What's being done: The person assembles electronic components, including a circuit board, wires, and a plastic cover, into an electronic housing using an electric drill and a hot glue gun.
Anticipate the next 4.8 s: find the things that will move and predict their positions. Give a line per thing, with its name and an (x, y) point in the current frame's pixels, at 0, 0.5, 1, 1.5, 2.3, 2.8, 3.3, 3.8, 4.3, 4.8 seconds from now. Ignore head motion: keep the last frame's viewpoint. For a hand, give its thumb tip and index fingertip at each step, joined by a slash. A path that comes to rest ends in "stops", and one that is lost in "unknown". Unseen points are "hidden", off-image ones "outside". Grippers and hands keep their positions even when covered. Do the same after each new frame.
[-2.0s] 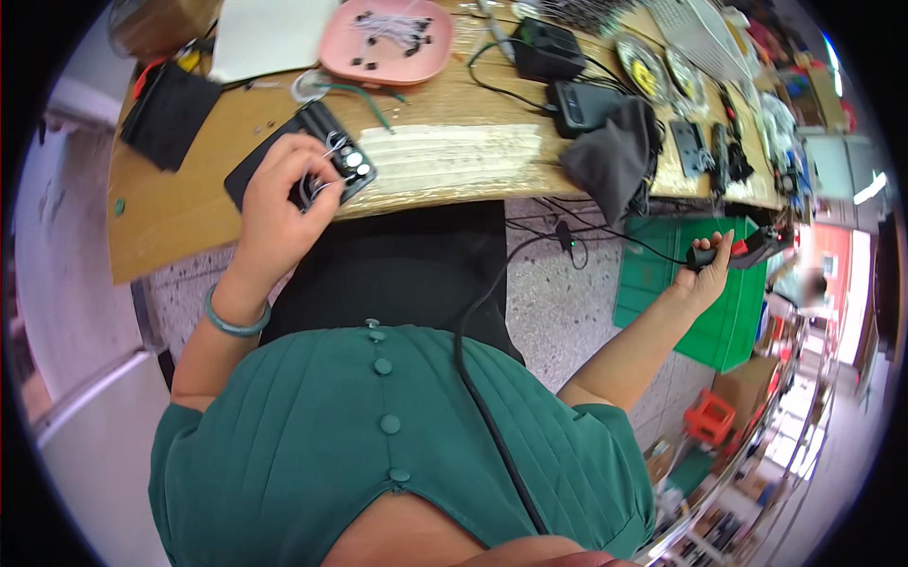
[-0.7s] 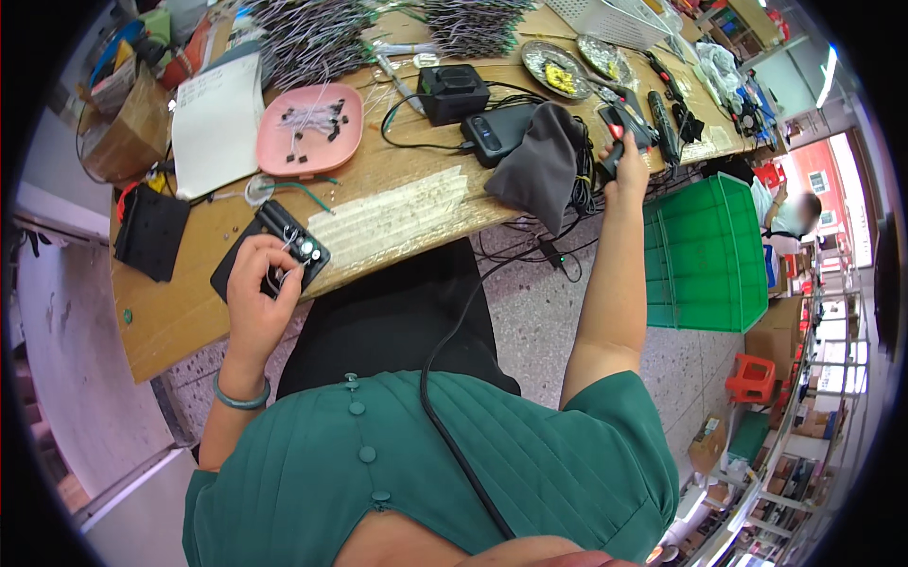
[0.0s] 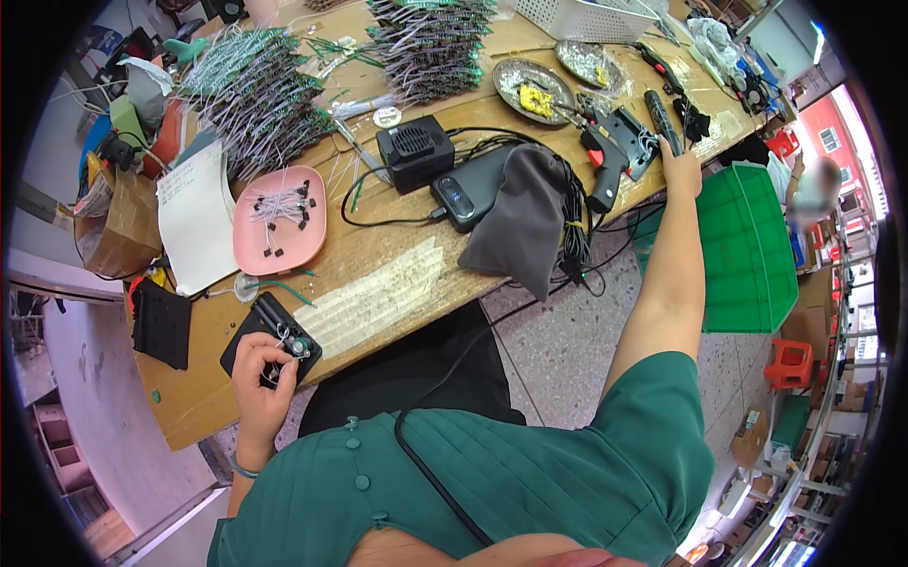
black soldering gun with red trigger: (607, 159) (607, 159) (607, 159) (607, 159) (769, 216) (472, 279) (439, 311) (442, 313) stops
dark corded soldering tool: (663, 122) (725, 175) (691, 150) (679, 118) (658, 127) stops
left hand: (292, 363)/(282, 363) (289, 360)/(280, 358) (289, 361)/(279, 359) (291, 357)/(281, 355) (297, 352)/(289, 349) (302, 343)/(295, 340) (299, 357)/(292, 353) stops
right hand: (659, 138)/(678, 157) (718, 193)/(731, 208) (693, 173)/(711, 174) (679, 144)/(695, 143) (748, 205)/(744, 208) (441, 342)/(445, 290) (431, 366)/(433, 329) (440, 359)/(440, 320) (444, 362)/(448, 321) (445, 361)/(448, 320)

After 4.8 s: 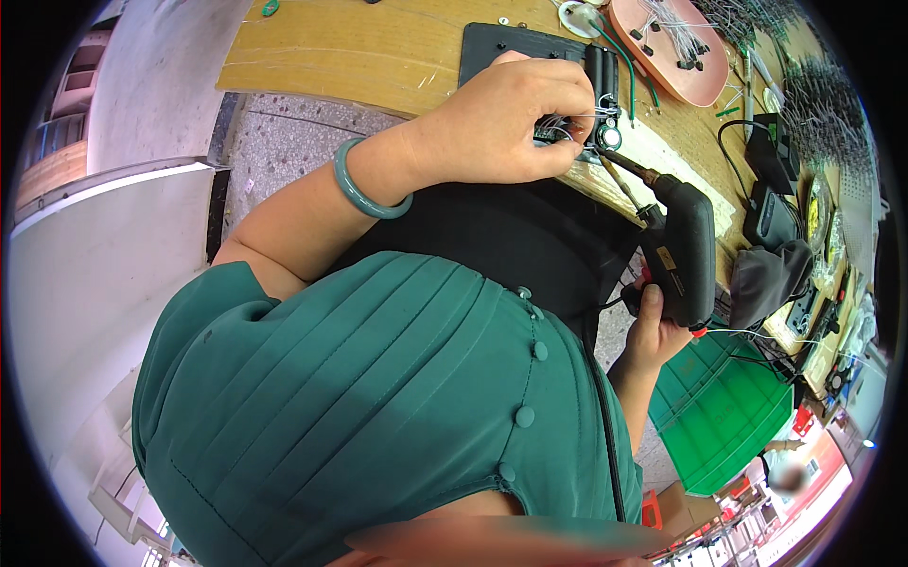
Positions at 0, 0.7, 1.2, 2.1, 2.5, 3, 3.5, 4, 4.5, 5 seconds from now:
black soldering gun with red trigger: (678, 254) (712, 257) (756, 219) (753, 215) (752, 216) (749, 214) (745, 214) (746, 214) (740, 244) (716, 261)
left hand: (565, 141)/(566, 134) (563, 142)/(564, 136) (542, 114)/(562, 90) (534, 125)/(533, 114) (576, 153)/(575, 144) (568, 153)/(580, 146) (571, 151)/(583, 144) (539, 146)/(539, 136) (582, 159)/(590, 153) (591, 146)/(600, 138)
right hand: (638, 283)/(674, 261) (685, 286)/(691, 255) (739, 250)/(727, 216) (735, 242)/(724, 214) (734, 241)/(721, 216) (729, 240)/(723, 213) (725, 241)/(723, 210) (722, 240)/(722, 210) (715, 271)/(711, 238) (688, 290)/(695, 254)

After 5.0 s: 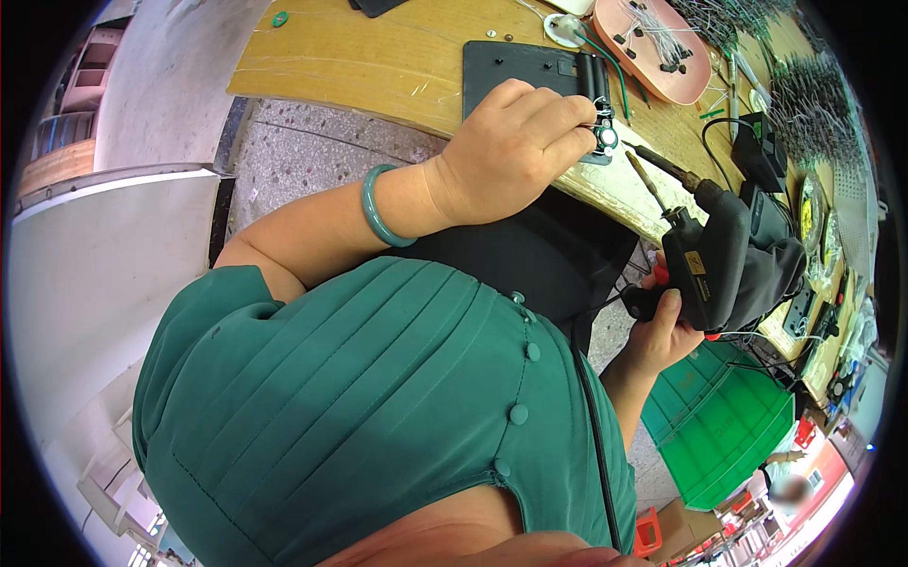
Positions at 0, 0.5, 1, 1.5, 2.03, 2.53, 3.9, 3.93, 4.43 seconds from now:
black soldering gun with red trigger: (704, 262) (680, 249) (674, 241) (671, 241) (697, 252) (689, 242) (690, 242) (688, 242) (680, 246)
right hand: (674, 291)/(682, 257) (650, 276)/(678, 255) (637, 267)/(667, 249) (637, 267)/(665, 249) (659, 270)/(684, 249) (656, 263)/(677, 244) (656, 261)/(685, 241) (654, 261)/(683, 242) (645, 266)/(671, 250)

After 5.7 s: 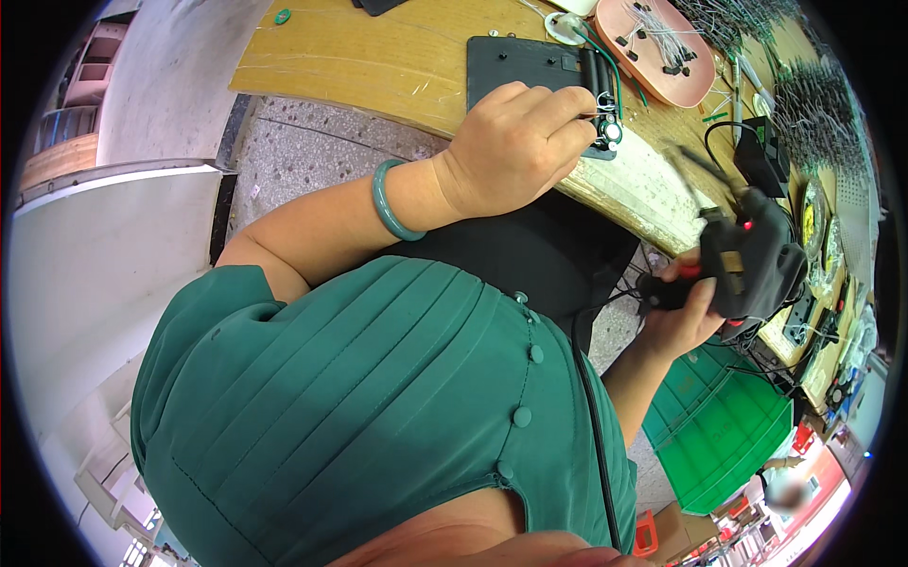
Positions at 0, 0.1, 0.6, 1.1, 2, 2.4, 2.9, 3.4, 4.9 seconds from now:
black soldering gun with red trigger: (738, 262) (765, 248) (784, 228) (785, 229) (785, 227) (785, 229) (714, 270) (684, 246) (769, 253)
right hand: (708, 280)/(702, 253) (744, 266)/(729, 240) (769, 248)/(753, 215) (767, 248)/(752, 217) (767, 246)/(751, 214) (765, 247)/(749, 216) (682, 293)/(708, 264) (649, 272)/(674, 253) (745, 270)/(728, 247)

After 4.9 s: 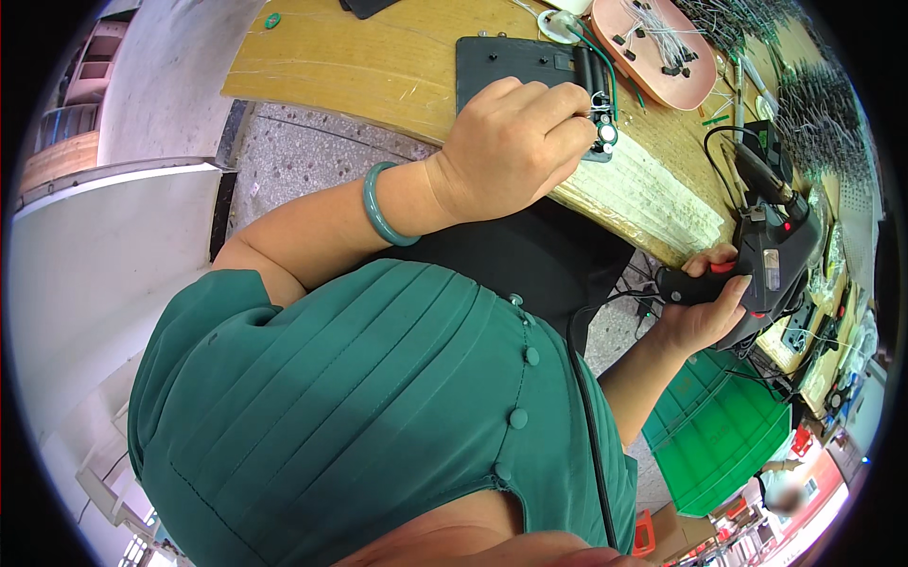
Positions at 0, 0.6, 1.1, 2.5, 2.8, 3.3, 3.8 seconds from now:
black soldering gun with red trigger: (768, 261) (764, 252) (763, 253) (761, 256) (762, 254) (761, 252) (725, 187)
black housing with circuit board and wires: (535, 98) (535, 98) (535, 98) (535, 99) (536, 98) (541, 118) (542, 117)
left hand: (573, 145)/(579, 136) (572, 144)/(578, 134) (571, 143)/(577, 134) (577, 116)/(578, 108) (588, 109)/(585, 107) (581, 139)/(581, 130) (584, 139)/(588, 133)
right hand: (743, 277)/(726, 253) (738, 273)/(721, 252) (738, 271)/(722, 251) (735, 275)/(719, 255) (736, 271)/(720, 252) (735, 278)/(721, 242) (716, 233)/(694, 185)

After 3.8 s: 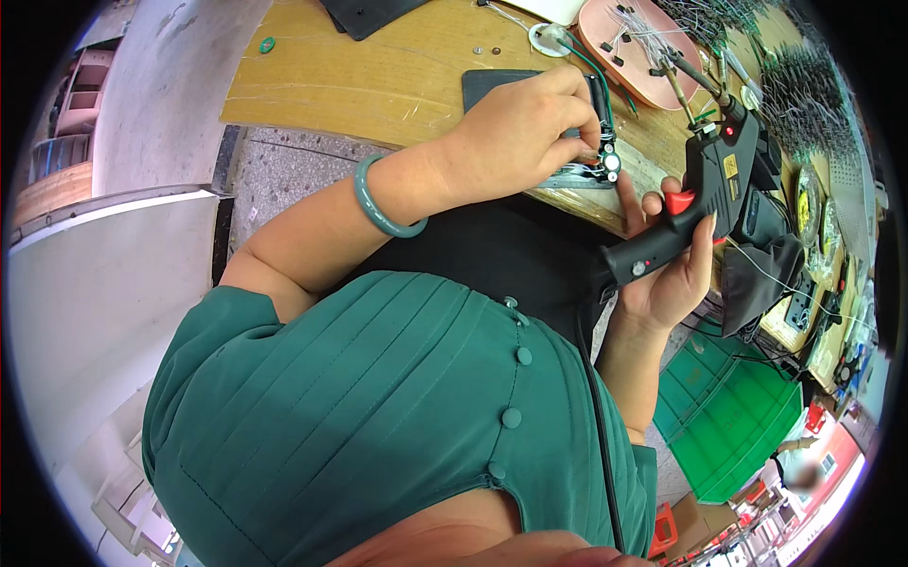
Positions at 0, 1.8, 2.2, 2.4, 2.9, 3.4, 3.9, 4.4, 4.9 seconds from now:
black soldering gun with red trigger: (718, 180) (679, 255) (677, 256) (677, 257) (683, 263) (673, 260) (673, 260) (672, 260) (711, 283)
right hand: (713, 225)/(688, 181) (647, 302)/(679, 277) (645, 303)/(669, 281) (645, 302)/(669, 279) (648, 307)/(682, 283) (643, 303)/(678, 280) (644, 302)/(680, 279) (645, 300)/(683, 278) (673, 321)/(704, 296)

